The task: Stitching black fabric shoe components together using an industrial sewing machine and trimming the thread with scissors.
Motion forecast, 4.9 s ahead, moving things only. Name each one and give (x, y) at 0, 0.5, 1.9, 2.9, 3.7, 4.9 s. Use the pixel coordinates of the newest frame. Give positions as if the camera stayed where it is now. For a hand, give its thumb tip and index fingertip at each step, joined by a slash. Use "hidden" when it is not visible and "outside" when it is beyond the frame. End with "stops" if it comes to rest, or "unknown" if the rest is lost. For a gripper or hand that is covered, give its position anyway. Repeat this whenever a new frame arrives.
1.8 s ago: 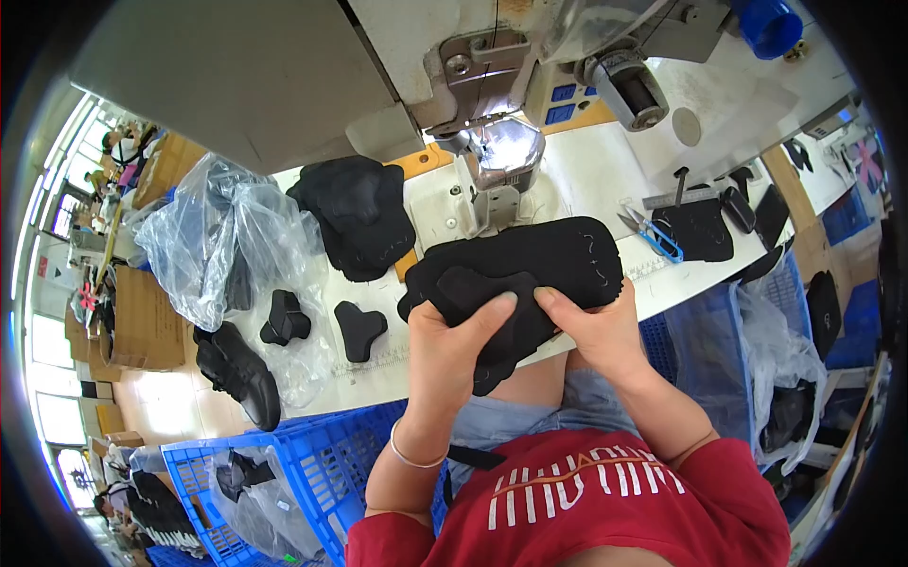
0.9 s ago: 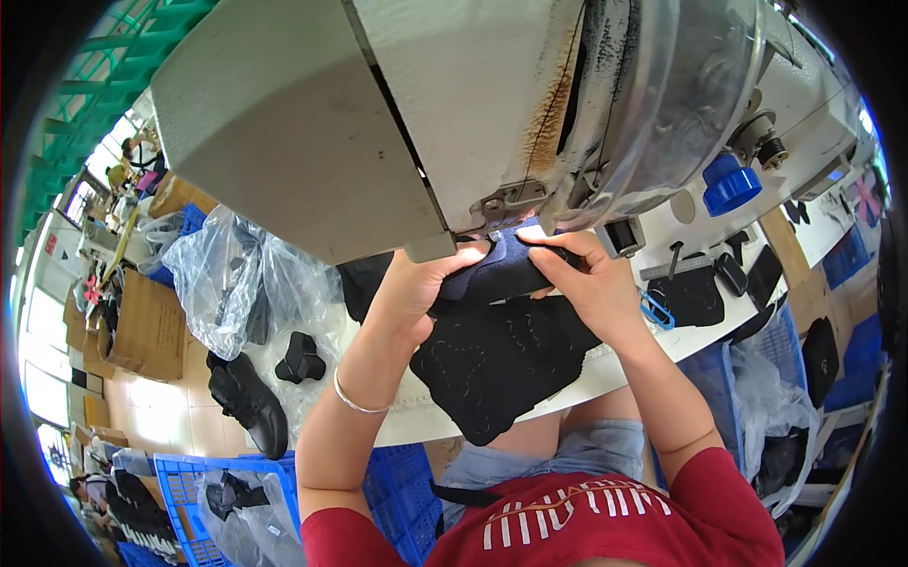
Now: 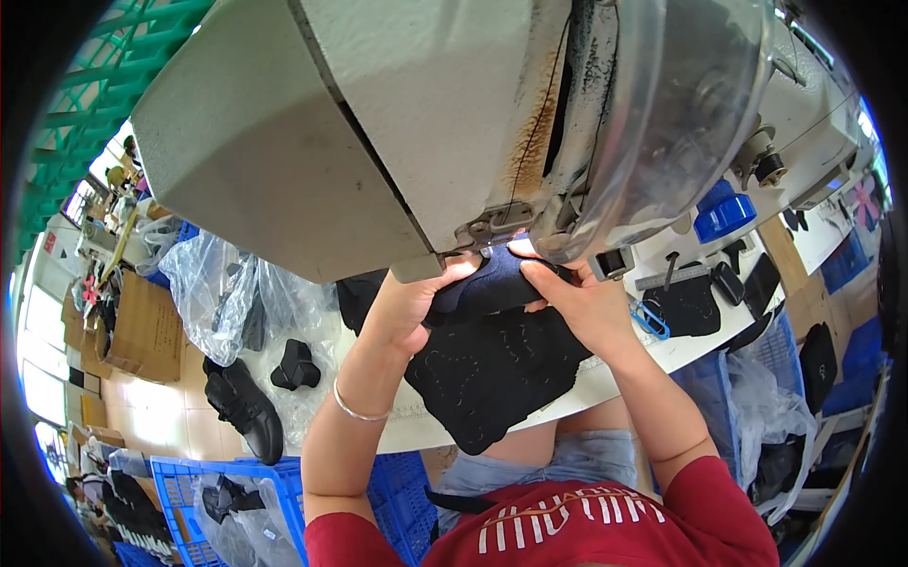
left hand: (469, 266)/(468, 252) (465, 263)/(464, 246) (463, 273)/(468, 281) (456, 269)/(458, 264) (467, 282)/(471, 277) (515, 301)/(510, 289)
right hand: (532, 271)/(525, 267) (537, 265)/(535, 269) (490, 301)/(491, 325) (472, 306)/(480, 334) (504, 306)/(514, 327) (536, 288)/(556, 305)

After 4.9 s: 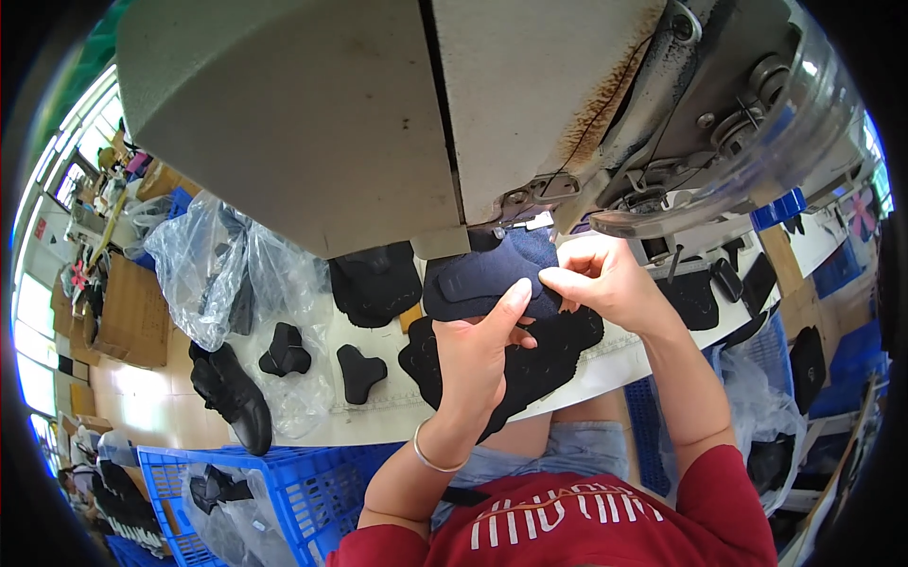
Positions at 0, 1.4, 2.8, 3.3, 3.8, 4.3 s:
black fabric shoe panel with three-lobed patch: (492, 276) (505, 256) (482, 248) (494, 253) (462, 258) (466, 262)
left hand: (522, 287)/(517, 274) (490, 251)/(486, 249) (471, 235)/(463, 227) (477, 246)/(478, 235) (489, 248)/(482, 234) (440, 257)/(448, 256)
right hand: (543, 275)/(564, 293) (513, 269)/(515, 289) (540, 367)/(540, 371) (542, 367)/(541, 371) (538, 361)/(536, 365) (513, 284)/(512, 259)

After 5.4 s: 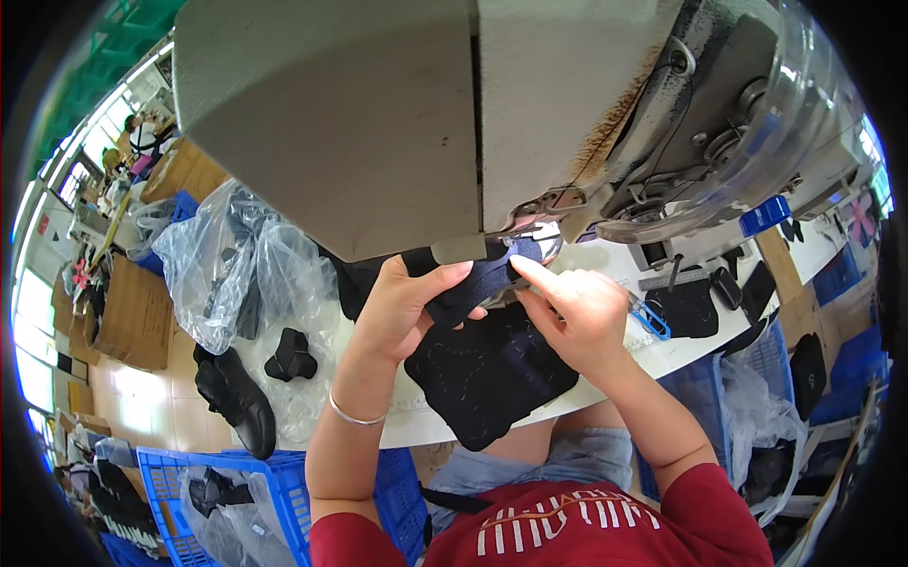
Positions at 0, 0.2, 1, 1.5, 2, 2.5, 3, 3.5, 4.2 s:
black fabric shoe panel with three-lobed patch: (475, 276) (477, 279) (481, 277) (474, 284) (477, 294) (479, 294) (475, 293) (479, 295) (475, 285)
left hand: (465, 262)/(467, 257) (463, 262)/(466, 253) (470, 269)/(477, 268) (472, 278)/(473, 261) (501, 288)/(479, 266) (500, 288)/(507, 277) (505, 287)/(512, 274) (512, 310)/(509, 291) (514, 299)/(512, 293)
right hand: (527, 292)/(520, 259) (526, 291)/(520, 260) (532, 307)/(532, 292) (502, 318)/(506, 318) (539, 305)/(537, 317) (546, 296)/(538, 323) (541, 307)/(540, 331) (544, 306)/(544, 325) (536, 291)/(537, 313)

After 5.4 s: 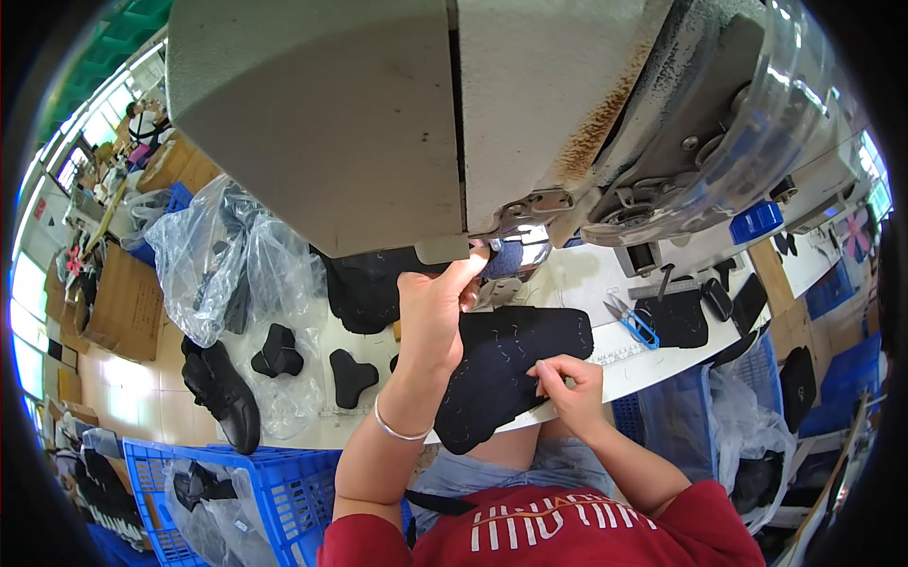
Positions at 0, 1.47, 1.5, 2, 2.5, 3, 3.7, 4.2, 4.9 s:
black fabric shoe panel with three-lobed patch: (490, 259) (445, 297) (444, 297) (453, 287) (455, 292) (467, 295) (502, 301) (515, 298) (511, 294)
left hand: (477, 255)/(479, 261) (471, 242)/(476, 219) (472, 239)/(477, 219) (443, 232)/(486, 238) (467, 254)/(482, 224) (474, 248)/(474, 237) (487, 261)/(493, 246) (497, 274)/(489, 254) (490, 256)/(484, 240)
right hand: (540, 364)/(534, 373) (473, 295)/(472, 314) (475, 296)/(473, 315) (479, 299)/(502, 329) (491, 294)/(515, 324) (504, 290)/(510, 309) (543, 276)/(538, 259) (546, 281)/(539, 262) (540, 284)/(530, 269)

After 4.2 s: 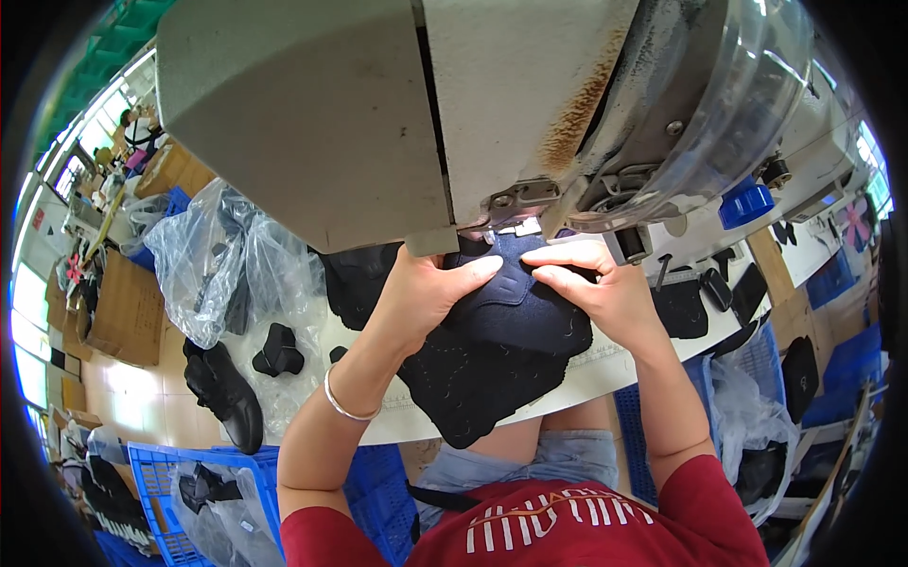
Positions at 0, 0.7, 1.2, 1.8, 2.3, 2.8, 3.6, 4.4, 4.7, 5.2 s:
black fabric shoe panel with three-lobed patch: (514, 291) (510, 287) (500, 279) (498, 272) (501, 271) (489, 268) (495, 271) (498, 263) (501, 261) (483, 258)
left hand: (495, 267)/(487, 247) (487, 249)/(481, 234) (479, 255)/(477, 243) (468, 246)/(471, 234) (473, 247)/(471, 231) (419, 247)/(444, 242) (462, 260)/(463, 259) (474, 246)/(472, 240) (475, 240)/(474, 234) (453, 238)/(459, 228)
right hand: (544, 273)/(536, 255) (538, 276)/(528, 262) (521, 292)/(513, 284) (522, 273)/(515, 263) (536, 258)/(528, 250) (539, 257)/(529, 250) (541, 254)/(532, 240) (540, 250)/(533, 245) (555, 250)/(546, 247) (588, 228)/(570, 238)

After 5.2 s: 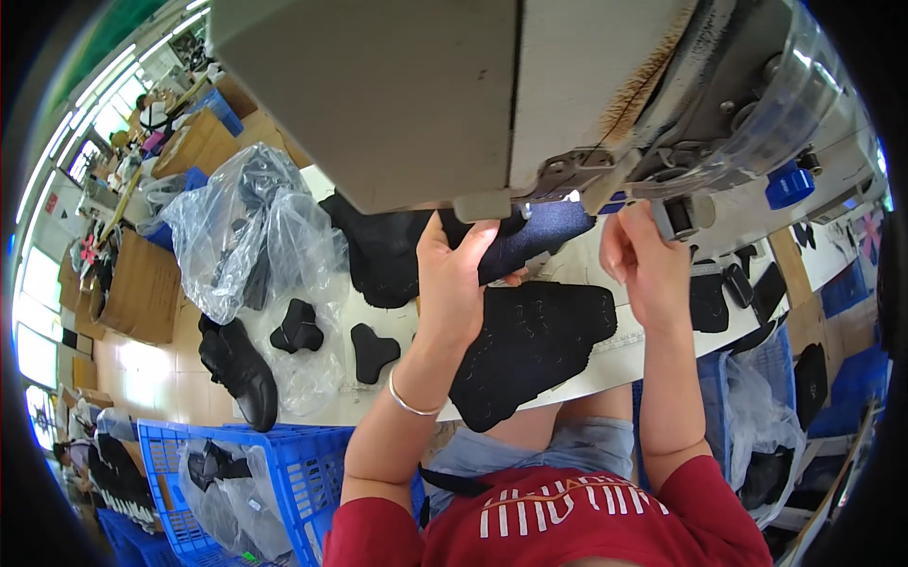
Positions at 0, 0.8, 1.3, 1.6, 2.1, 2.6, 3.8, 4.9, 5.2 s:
black fabric shoe panel with three-lobed patch: (514, 237) (395, 223) stops
black fabric shoe panel with chalk marks: (522, 343) (507, 343) (504, 345) (512, 341) (521, 340) (521, 336) (538, 336) stops
black three-lobed patch: (373, 352) (374, 352) (363, 354) (463, 358) (531, 326) (520, 345) (525, 359) (524, 358) (518, 357)
left hand: (484, 214)/(490, 205) (370, 348)/(356, 345) (353, 347)/(345, 328) (447, 346)/(425, 313) (481, 340)/(488, 313) (487, 326)/(507, 323) (515, 348)/(516, 336) stops
right hand: (621, 210)/(603, 220) (528, 332)/(543, 308) (552, 325)/(554, 278) (540, 330)/(527, 315) (568, 319)/(565, 315) (555, 333)/(555, 321) (563, 342)/(560, 323) (552, 354)/(552, 332) (548, 365)/(550, 344)

